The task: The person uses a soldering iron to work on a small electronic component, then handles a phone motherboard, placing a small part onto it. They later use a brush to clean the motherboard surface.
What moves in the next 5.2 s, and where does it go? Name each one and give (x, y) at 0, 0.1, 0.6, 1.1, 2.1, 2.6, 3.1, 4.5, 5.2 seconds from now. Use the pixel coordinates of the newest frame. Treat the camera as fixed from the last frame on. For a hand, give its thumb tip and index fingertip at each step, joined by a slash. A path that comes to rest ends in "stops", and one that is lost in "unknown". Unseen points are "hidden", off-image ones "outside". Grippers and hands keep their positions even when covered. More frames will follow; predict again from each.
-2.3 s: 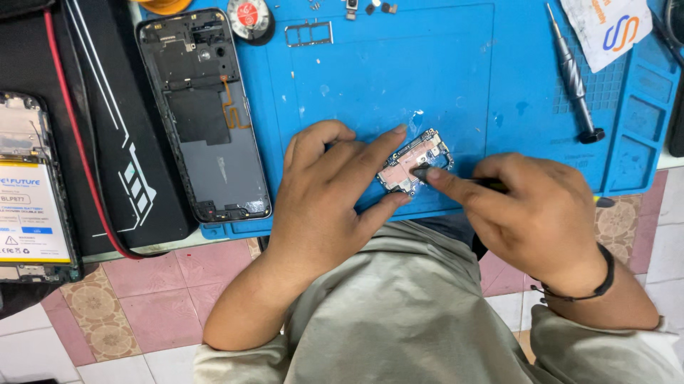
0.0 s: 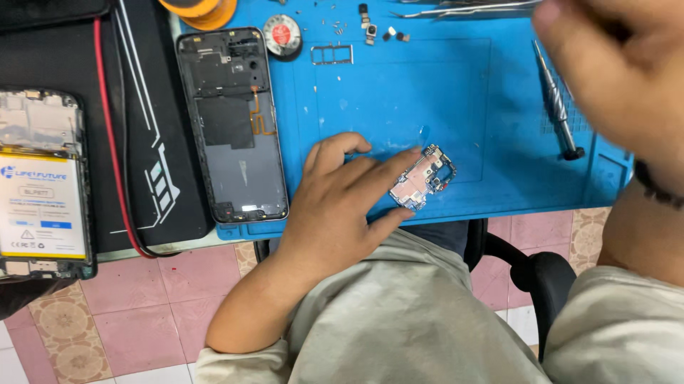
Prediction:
black and yellow cleaning brush: hidden (568, 108) (520, 156) (544, 143) (528, 165) (535, 181) (540, 207) (537, 169) (505, 195)
left hand: (409, 216)/(419, 151) (412, 217)/(420, 148) (414, 211)/(428, 148) (413, 211)/(425, 147) (410, 209)/(423, 148) (409, 212)/(424, 155) (412, 213)/(425, 157) (418, 214)/(412, 117) (416, 216)/(412, 120)

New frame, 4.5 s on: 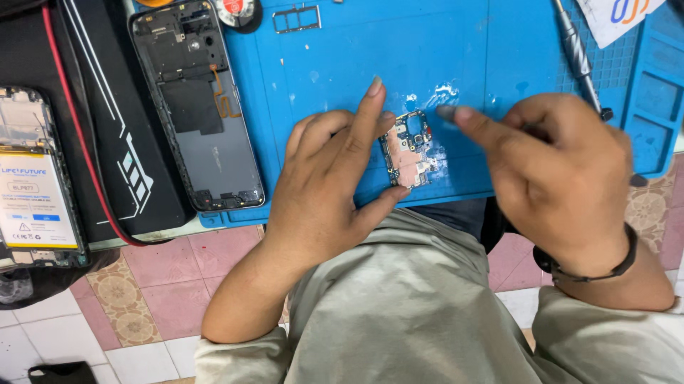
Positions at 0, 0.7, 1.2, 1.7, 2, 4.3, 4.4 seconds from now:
small phone motherboard with copper shield: (407, 150) (403, 153) (402, 150) (404, 151) (403, 149) (388, 152) (391, 151)
black and yellow cleaning brush: (534, 134) (499, 167) (506, 190) (510, 187) (516, 174) hidden hidden
left hand: (403, 194)/(373, 85) (400, 196)/(374, 88) (401, 196)/(381, 93) (403, 197)/(384, 97) (407, 195)/(382, 96) (380, 184)/(359, 97) (382, 185)/(362, 98)
right hand: (477, 136)/(449, 117) (463, 173)/(425, 162) (471, 201)/(439, 188) (483, 200)/(446, 189) (467, 190)/(449, 164) unknown

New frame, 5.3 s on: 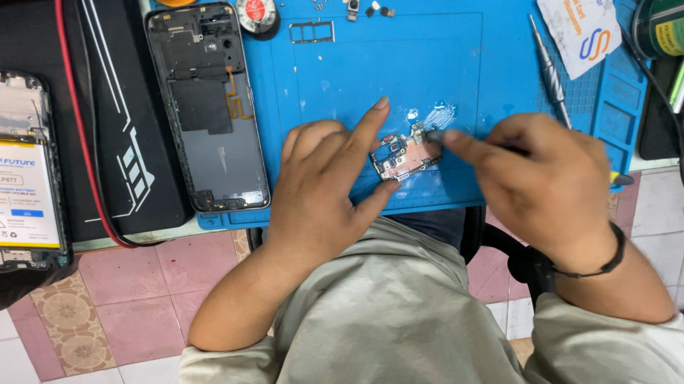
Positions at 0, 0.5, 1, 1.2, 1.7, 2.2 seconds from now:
black and yellow cleaning brush: (517, 153) (523, 145) (516, 134) (504, 133) (491, 131) (496, 141)
right hand: (478, 135)/(461, 123) (486, 134)/(461, 122) (462, 135)/(434, 123) (437, 135)/(429, 131) (439, 146)/(420, 140) (447, 150)/(424, 146)

